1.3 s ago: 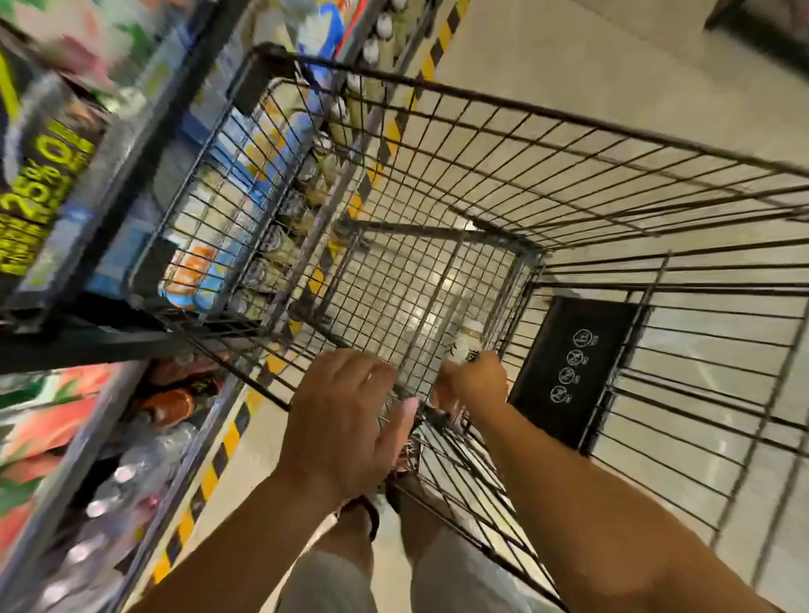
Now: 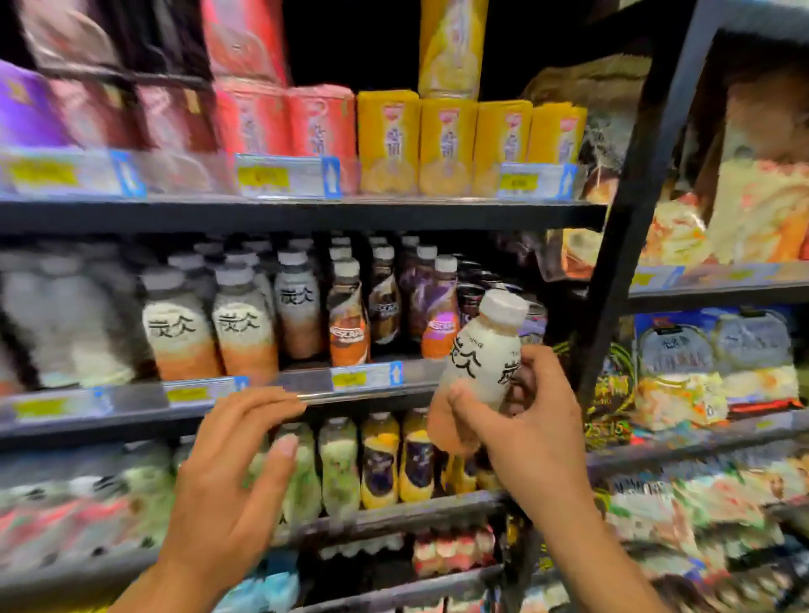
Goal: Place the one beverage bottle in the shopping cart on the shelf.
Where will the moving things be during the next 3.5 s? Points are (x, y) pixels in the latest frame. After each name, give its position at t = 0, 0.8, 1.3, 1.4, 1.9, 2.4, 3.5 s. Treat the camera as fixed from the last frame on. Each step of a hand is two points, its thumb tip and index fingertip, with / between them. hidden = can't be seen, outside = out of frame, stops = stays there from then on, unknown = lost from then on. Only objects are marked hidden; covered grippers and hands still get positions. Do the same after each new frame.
white and orange latte bottle: (478, 373) (294, 301) (300, 321) (300, 321) (297, 323) stops
left hand: (287, 433)/(302, 410) (180, 422)/(187, 384) (178, 421)/(188, 382) (181, 420)/(188, 383) (184, 421)/(189, 385) (182, 423)/(189, 386) (201, 419)/(195, 385)
right hand: (452, 397)/(492, 362) (259, 305)/(317, 297) (259, 328)/(321, 305) (260, 330)/(320, 307) (270, 334)/(316, 305) (271, 334)/(319, 306) (344, 341)/(373, 326)

